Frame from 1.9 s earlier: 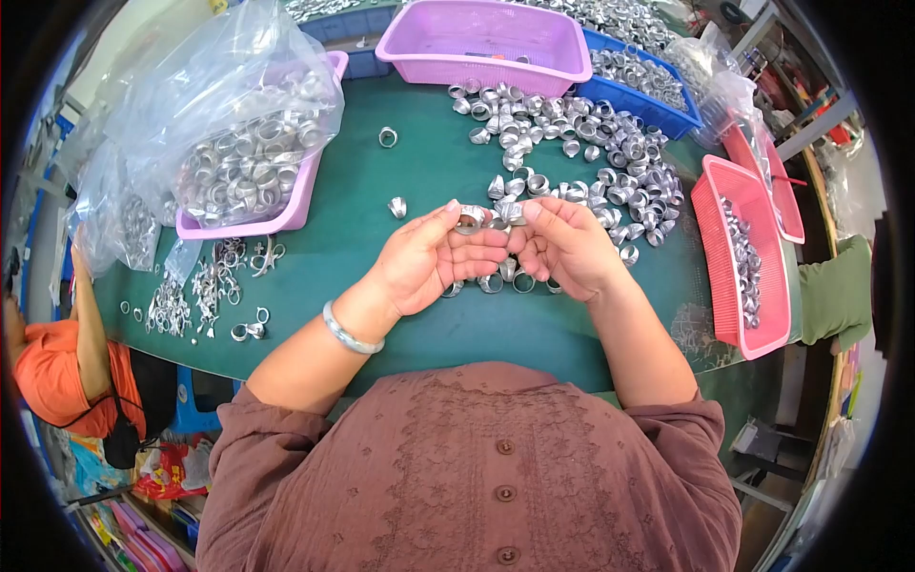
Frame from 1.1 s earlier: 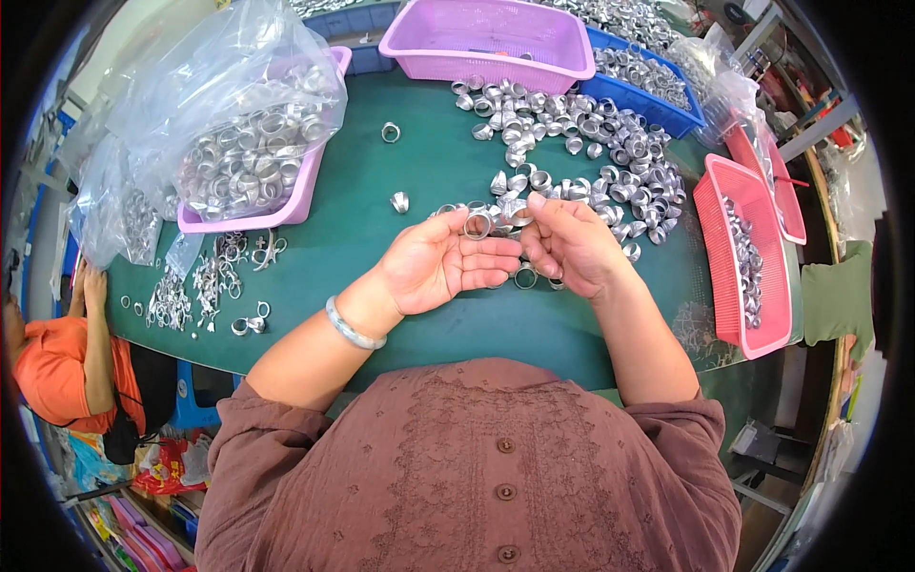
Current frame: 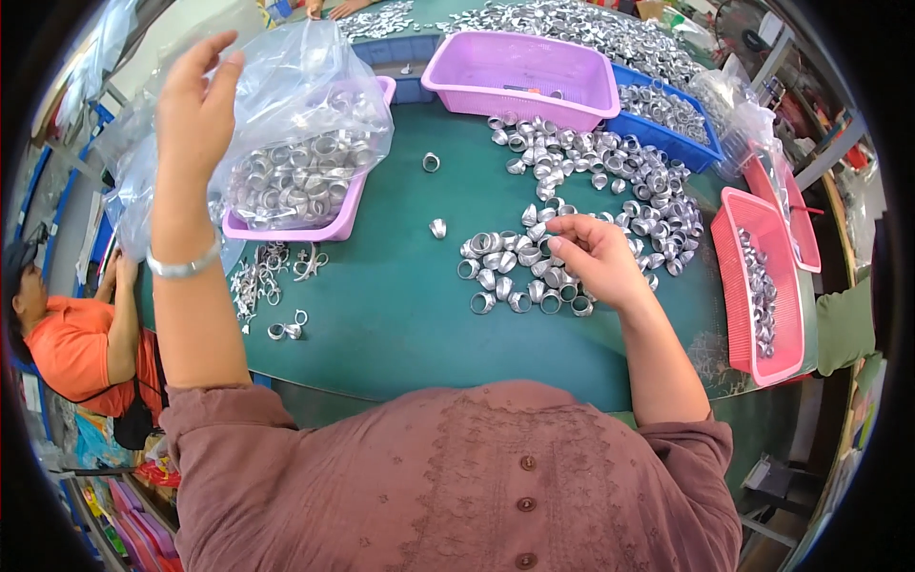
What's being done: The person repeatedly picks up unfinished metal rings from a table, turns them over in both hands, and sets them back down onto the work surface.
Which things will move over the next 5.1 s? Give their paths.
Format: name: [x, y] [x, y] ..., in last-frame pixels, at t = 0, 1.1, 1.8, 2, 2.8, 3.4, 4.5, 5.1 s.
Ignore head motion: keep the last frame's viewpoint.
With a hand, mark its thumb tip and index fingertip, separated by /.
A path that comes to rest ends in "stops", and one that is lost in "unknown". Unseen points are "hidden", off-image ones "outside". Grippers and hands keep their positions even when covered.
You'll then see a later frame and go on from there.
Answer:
silver metal ring: [437, 227] [464, 219] [524, 242] [521, 244] [513, 244] [504, 234] [505, 239] [500, 249]
silver metal ring: [430, 162] [476, 176] [547, 235] [544, 239] [538, 239] [538, 236] [534, 237] [532, 244]
left hand: [233, 53]/[231, 32] [466, 232]/[464, 206] [522, 260]/[503, 192] [519, 261]/[501, 194] [513, 260]/[509, 206] [492, 236]/[509, 216] [504, 256]/[495, 196] [502, 265]/[499, 202]
right hand: [552, 244]/[549, 233] [486, 196]/[482, 183] [551, 260]/[558, 246] [547, 265]/[553, 253] [546, 263]/[550, 232] [550, 253]/[539, 220] [540, 259]/[548, 202] [536, 263]/[551, 204]

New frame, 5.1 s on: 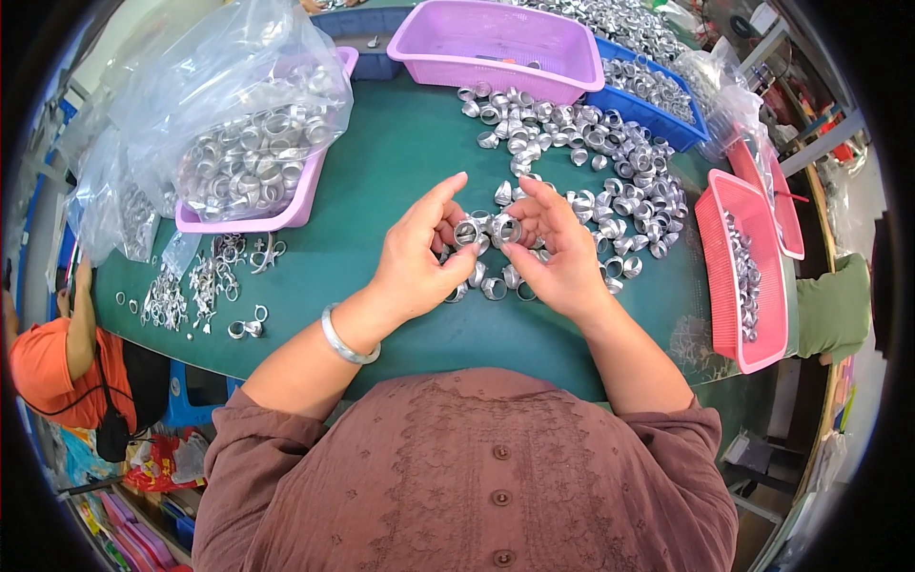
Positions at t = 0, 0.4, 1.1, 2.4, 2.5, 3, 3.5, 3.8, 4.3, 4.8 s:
silver metal ring: [503, 229] [484, 246] hidden hidden hidden hidden hidden hidden hidden hidden
left hand: [469, 249]/[464, 180] [482, 233]/[502, 225] [190, 41]/[192, 23] [476, 263]/[465, 194] [474, 266]/[460, 183] [476, 269]/[460, 183] [473, 266]/[461, 187] [470, 267]/[463, 189] [471, 269]/[455, 185] [473, 275]/[459, 185]
right hand: [507, 246]/[523, 181] [492, 263]/[496, 199] [480, 287]/[484, 264] [509, 242]/[504, 218] [509, 245]/[504, 221] [507, 250]/[505, 226] [502, 264]/[503, 240] [501, 264]/[507, 244] [500, 259]/[509, 211] [498, 266]/[507, 205]

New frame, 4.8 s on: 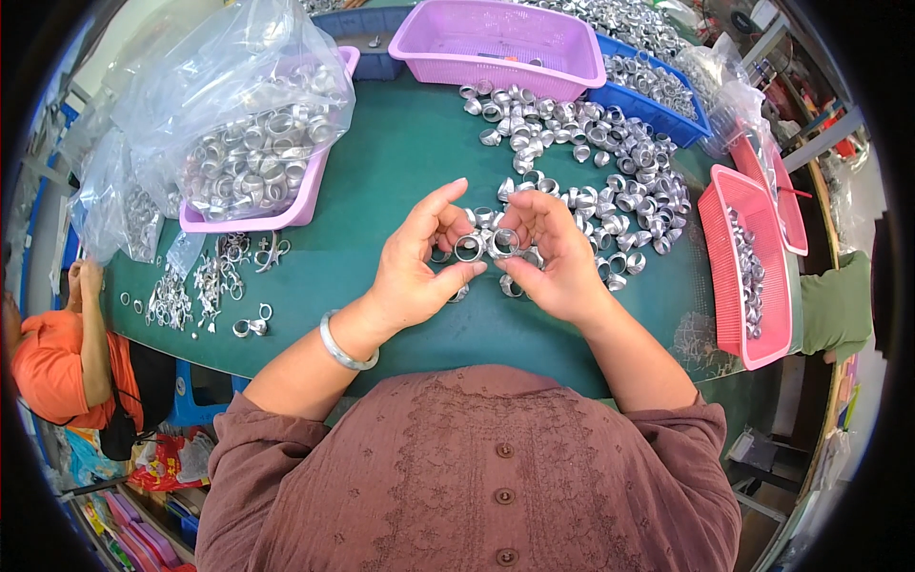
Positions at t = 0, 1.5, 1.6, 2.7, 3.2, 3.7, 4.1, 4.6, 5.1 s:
silver metal ring: [469, 247] [449, 238] [452, 238] [442, 239] [441, 242] [440, 239] [436, 240] stops
silver metal ring: [502, 243] [474, 220] [476, 223] [466, 223] [465, 226] [465, 224] [461, 225] stops
left hand: [476, 272]/[462, 182] [465, 235]/[467, 214] [470, 239]/[470, 217] [461, 240]/[463, 217] [462, 243]/[462, 221] [459, 243]/[461, 220] [459, 245]/[460, 223] [454, 245]/[457, 223] [453, 250]/[457, 227]
right hand: [502, 263]/[510, 201] [450, 69]/[449, 69] [442, 43]/[443, 48] outside [424, 3]/[426, 6] [413, 19]/[412, 19] [409, 23]/[409, 21] outside [343, 26]/[329, 27]

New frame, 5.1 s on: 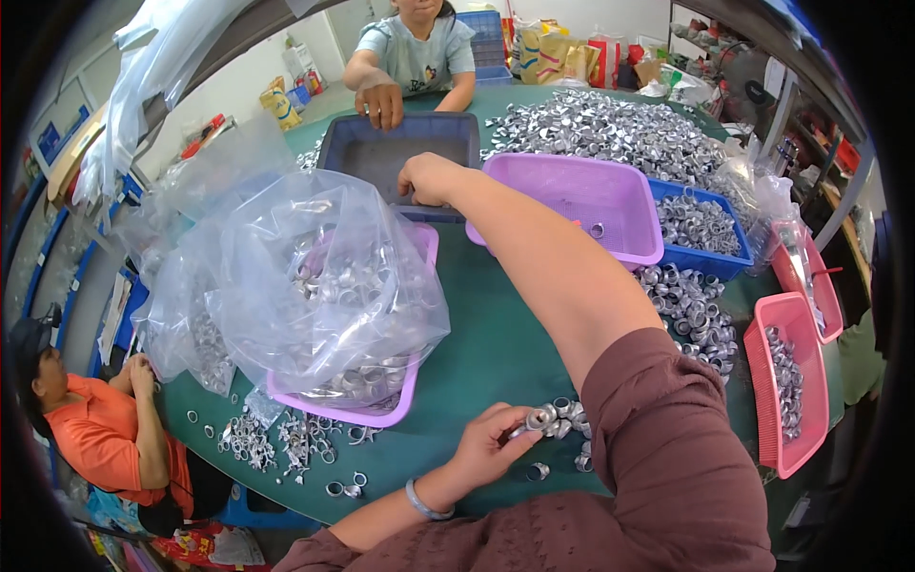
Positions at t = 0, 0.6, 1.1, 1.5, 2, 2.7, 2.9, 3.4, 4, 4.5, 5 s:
silver metal ring: [518, 430] [522, 435] [519, 428] [514, 414] [554, 437] [543, 446] [540, 448] [532, 454] [534, 458] [544, 459] hidden
silver metal ring: [540, 418] [547, 420] [541, 415] [533, 399] [581, 431] [591, 418] [591, 426] [562, 454] [561, 459] [567, 460] hidden
small metal piece: hidden hidden hidden hidden hidden hidden hidden [524, 314] [501, 340] [480, 362] [373, 460]
left hand: [535, 434]/[538, 414] [540, 435]/[542, 414] [541, 434]/[543, 412] [530, 416]/[529, 395] [568, 440]/[572, 423] [579, 422]/[581, 412] [576, 430]/[580, 417] [553, 461]/[558, 448] [553, 467]/[556, 451] [561, 469]/[563, 453] [567, 482]/[577, 460]
right hand: [417, 196]/[402, 193] [406, 195]/[397, 196] [424, 149]/[418, 136] [552, 368]/[553, 361] [583, 447]/[572, 422] [586, 436]/[583, 413] [585, 443]/[583, 418] [585, 387]/[583, 366] [540, 300]/[530, 295] [485, 356]/[481, 361] [388, 455]/[384, 448]

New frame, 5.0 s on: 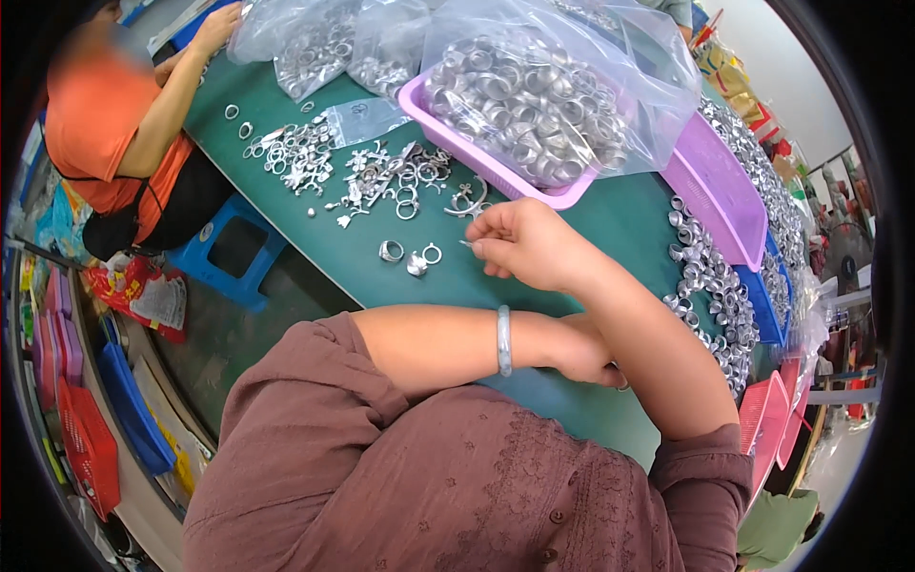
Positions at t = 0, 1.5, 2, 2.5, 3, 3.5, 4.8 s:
silver metal ring: hidden [673, 343] [678, 344] [674, 343] [672, 344] [672, 355] [672, 364]
left hand: [625, 381]/[639, 367] [659, 342]/[684, 309] [655, 346]/[687, 306] [652, 346]/[692, 297] [647, 341]/[691, 288] [651, 341]/[700, 289] [651, 347]/[672, 330]
right hand: [484, 248]/[477, 239] [683, 342]/[676, 323] [683, 343]/[677, 325] [681, 342]/[674, 323] [679, 342]/[673, 323] [680, 348]/[672, 337] [677, 343]/[664, 340]

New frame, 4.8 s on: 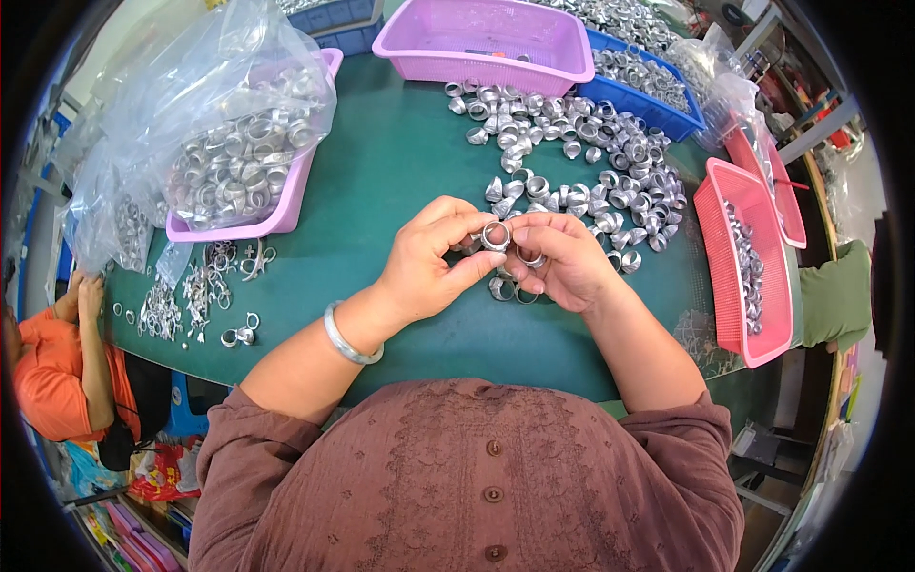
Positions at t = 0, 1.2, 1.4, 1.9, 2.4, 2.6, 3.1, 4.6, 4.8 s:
silver metal ring: [496, 235] [497, 242] [494, 238] [490, 229] [471, 204] [469, 204] [467, 204] [475, 248] hidden
silver metal ring: [530, 256] [532, 261] [532, 260] [528, 242] [524, 223] [520, 218] [518, 215] [507, 221] [502, 226]
left hand: [491, 256]/[499, 222] [494, 261]/[504, 234] [489, 254]/[504, 228] [484, 235]/[501, 208] [456, 208]/[487, 196] [454, 205]/[485, 194] [453, 208]/[484, 193] [474, 216]/[497, 222] [481, 222]/[496, 224]
right hand: [519, 230]/[500, 239] [516, 231]/[503, 248] [519, 231]/[504, 244] [512, 236]/[502, 234] [532, 238]/[514, 193] [530, 226]/[515, 190] [530, 219]/[511, 190] [510, 241]/[513, 183] [504, 248]/[511, 185]

